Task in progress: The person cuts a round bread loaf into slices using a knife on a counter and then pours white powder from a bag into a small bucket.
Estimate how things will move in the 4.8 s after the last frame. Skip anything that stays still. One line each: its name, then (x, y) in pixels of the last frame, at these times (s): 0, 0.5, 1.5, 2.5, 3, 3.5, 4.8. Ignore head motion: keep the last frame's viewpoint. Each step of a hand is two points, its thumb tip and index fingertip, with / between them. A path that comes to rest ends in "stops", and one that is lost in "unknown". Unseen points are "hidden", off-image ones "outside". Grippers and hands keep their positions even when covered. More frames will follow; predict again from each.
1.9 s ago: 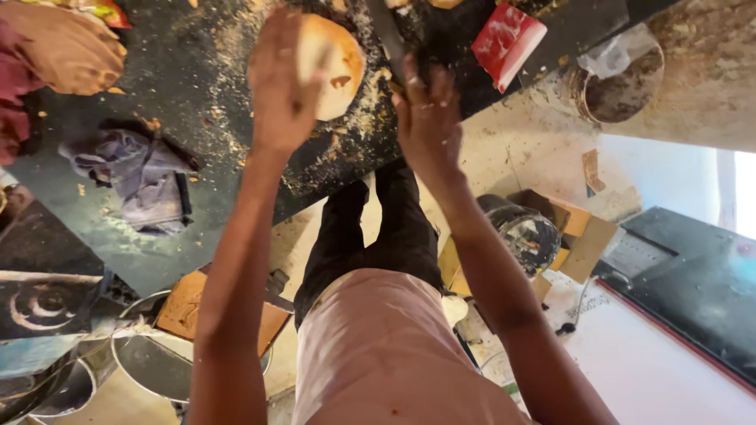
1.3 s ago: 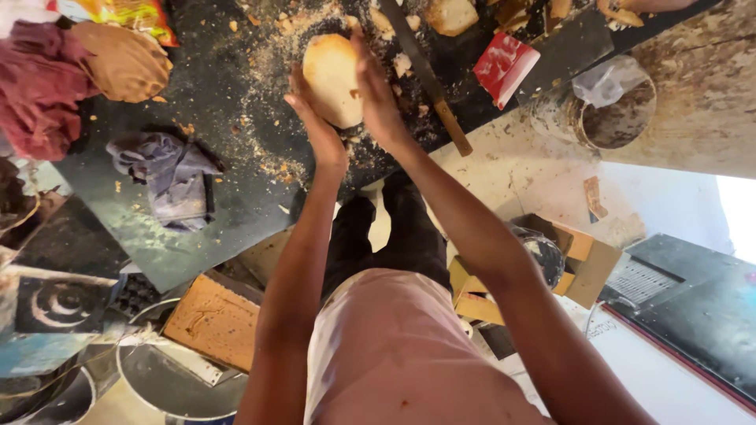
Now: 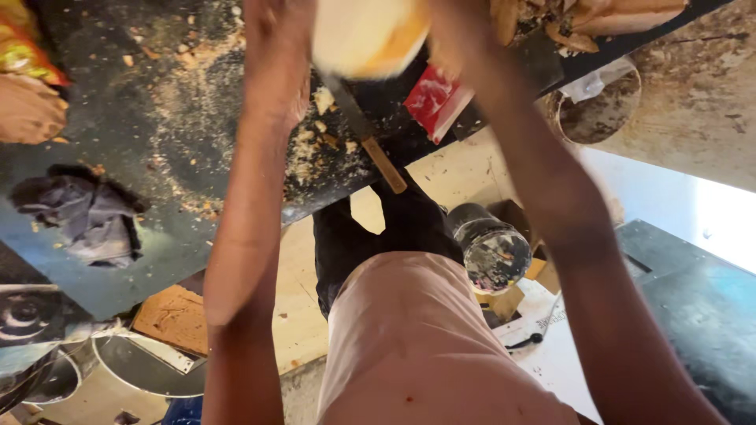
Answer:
large brown bread slab: hidden hidden outside (224, 120) (232, 124) (219, 119) (221, 120)
left hand: (307, 6)/outside (349, 80)/(304, 25) outside (214, 168)/(155, 156) (280, 145)/(244, 106) (259, 146)/(214, 120) (177, 146)/(135, 129)

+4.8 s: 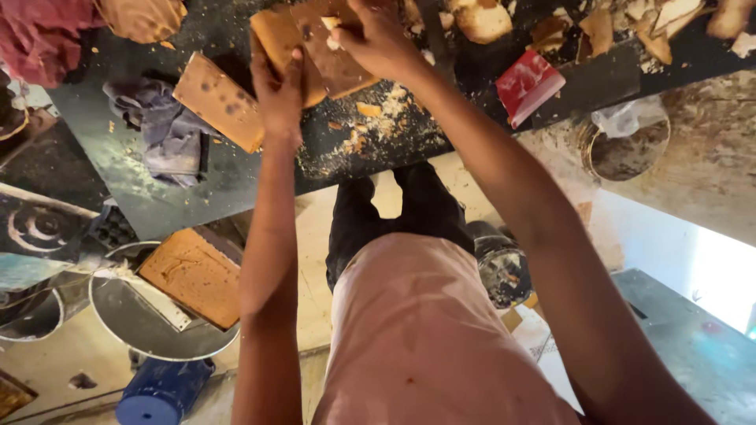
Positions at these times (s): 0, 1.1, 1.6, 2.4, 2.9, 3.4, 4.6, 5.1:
long knife with wooden handle: (435, 35) (435, 35) (435, 35) (435, 35) (435, 35) (435, 35) (495, 56) (552, 79)
large brown bread slab: (343, 47) (346, 35) outside outside outside outside outside hidden
rectangular bread piece with dark spots: (221, 102) (221, 102) (221, 102) (233, 86) (247, 84) (245, 69) (251, 72) (254, 76)
rectangular golden bread piece: hidden hidden hidden (394, 69) (274, 47) (280, 54) (305, 65) (297, 63)
narrow brown bread strip: (285, 54) (297, 45) hidden hidden hidden hidden hidden hidden
left hand: (294, 58)/(257, 33) (383, 80)/(298, 30) outside (276, 106)/(202, 88) (275, 123)/(220, 64) (281, 112)/(226, 69) (306, 64)/(271, 26) unknown
right hand: (332, 38)/outside (471, 25)/outside unknown

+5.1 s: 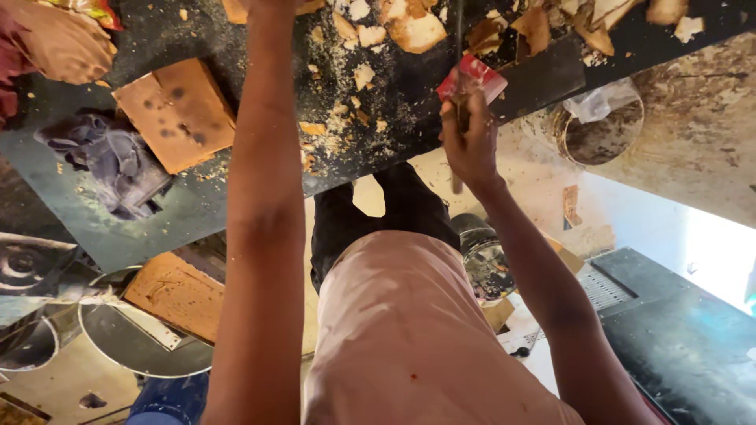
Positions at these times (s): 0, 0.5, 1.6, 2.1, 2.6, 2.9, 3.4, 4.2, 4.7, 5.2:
long knife with wooden handle: (458, 71) (324, 134) hidden (376, 18) (369, 62) (384, 72) (389, 62) (349, 77) (352, 94) (358, 96)
large brown bread slab: hidden hidden (281, 65) (265, 45) (278, 51) (291, 44) (286, 53) (298, 65) (294, 65) (289, 68)
right hand: (442, 102)/(457, 73) (391, 187)/(395, 178) outside (382, 47)/(377, 14) (369, 118)/(386, 70) (391, 120)/(395, 101) (393, 118)/(394, 84) (380, 153)/(369, 109) (391, 170)/(372, 124) (392, 177)/(384, 139)

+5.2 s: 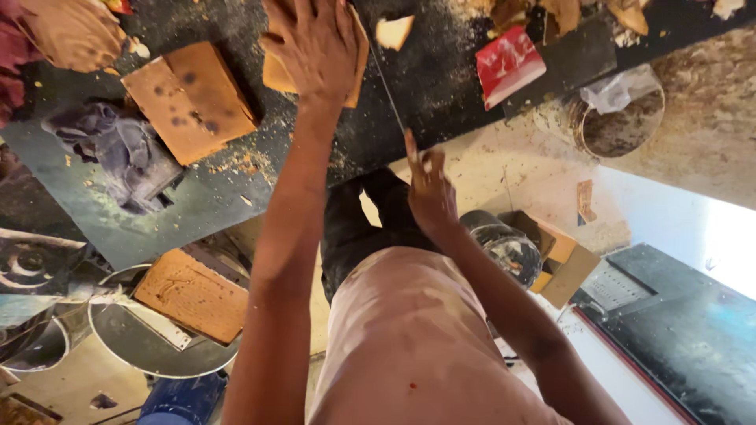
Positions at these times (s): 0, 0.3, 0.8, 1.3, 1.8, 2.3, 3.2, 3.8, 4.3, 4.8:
long knife with wooden handle: (386, 85) (387, 69) (377, 25) (377, 74) (388, 85) (395, 107) (379, 59) (365, 49) (356, 30) (383, 65)
large brown bread slab: (315, 53) (311, 52) (312, 67) (327, 63) (331, 57) (325, 59) (316, 44) (310, 37) (305, 32) (312, 47)
narrow brown bread strip: hidden (307, 87) (292, 98) hidden hidden hidden hidden hidden hidden (335, 52)
left hand: (337, 5)/outside outside (308, 105)/(253, 79) (360, 42)/(344, 5) (366, 42)/(348, 5) (365, 35)/outside (353, 19)/outside (348, 36)/outside (343, 28)/outside (278, 3)/outside
right hand: (418, 171)/(413, 131) (377, 124)/(375, 109) (376, 41)/(371, 10) (402, 161)/(398, 111) (413, 169)/(408, 121) (413, 184)/(411, 145) (403, 146)/(402, 98) (396, 138)/(389, 91) (391, 115)/(376, 64) (384, 128)/(387, 106)

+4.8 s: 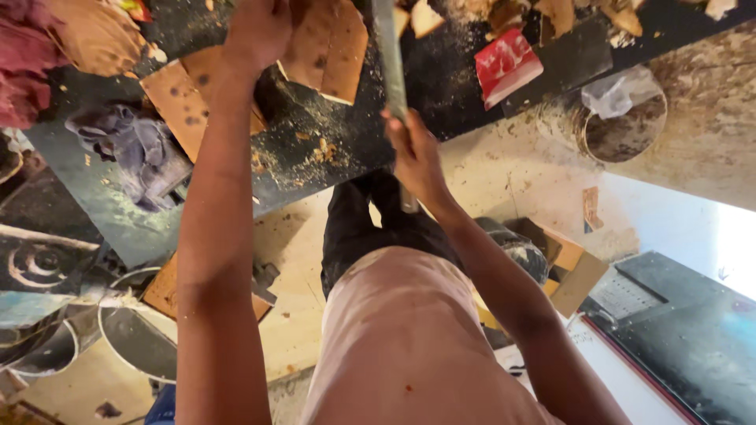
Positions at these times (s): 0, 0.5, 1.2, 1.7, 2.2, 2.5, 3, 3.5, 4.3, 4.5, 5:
long knife with wooden handle: (391, 65) (390, 38) (396, 81) (401, 100) (412, 123) (445, 79) (409, 78) (414, 73) (375, 25) (376, 45) (377, 47)
large brown bread slab: (323, 50) (330, 57) (354, 56) (352, 59) (357, 57) (372, 57) (361, 55) (361, 54) (331, 54) (324, 47) (313, 47)
narrow brown bread strip: (345, 54) (341, 31) hidden hidden hidden hidden hidden hidden (332, 25) (348, 32) (343, 35)
left hand: (291, 8)/outside (334, 105)/(287, 48) (381, 55)/(370, 16) (383, 54)/(370, 15) (386, 49)/(379, 13) (370, 62)/(369, 6) (389, 54)/(383, 11) (393, 48)/(392, 7) (338, 80)/(271, 77) (324, 61)/(265, 20) (332, 29)/outside
right hand: (393, 126)/(395, 105) (376, 4)/(367, 1) (407, 172)/(413, 119) (421, 193)/(419, 142) (425, 200)/(430, 159) (431, 126)/(439, 102) (412, 165)/(422, 116) (408, 164)/(418, 114) (381, 43)/(373, 27) (380, 74)/(371, 66) (389, 82)/(378, 78)

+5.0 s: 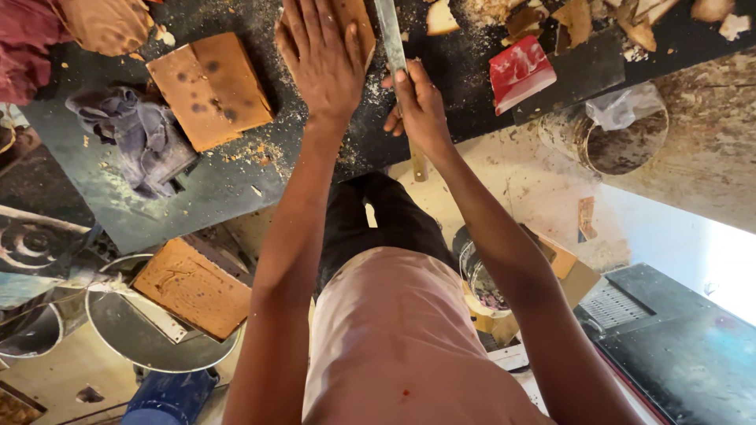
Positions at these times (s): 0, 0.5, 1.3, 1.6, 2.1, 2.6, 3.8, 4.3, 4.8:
long knife with wooden handle: (391, 41) (399, 45) (367, 54) (381, 45) (357, 30) (413, 62) (380, 28) (416, 46) (376, 45)
large brown bread slab: (327, 35) (332, 39) (320, 53) (317, 45) (318, 40) (329, 46) (331, 32) (327, 30) (320, 29)
left hand: (348, 18)/outside (291, 20)/outside (330, 116)/(328, 59) (367, 50)/outside (368, 44)/outside (372, 69)/outside (372, 38)/outside (338, 93)/(370, 19) (350, 10)/outside
right hand: (400, 77)/(390, 72) (401, 81)/(395, 81) (386, 93)/(380, 88) (415, 109)/(407, 70) (413, 102)/(388, 57) (448, 139)/(434, 96) (402, 127)/(399, 78) (438, 139)/(438, 94) (410, 134)/(401, 90)

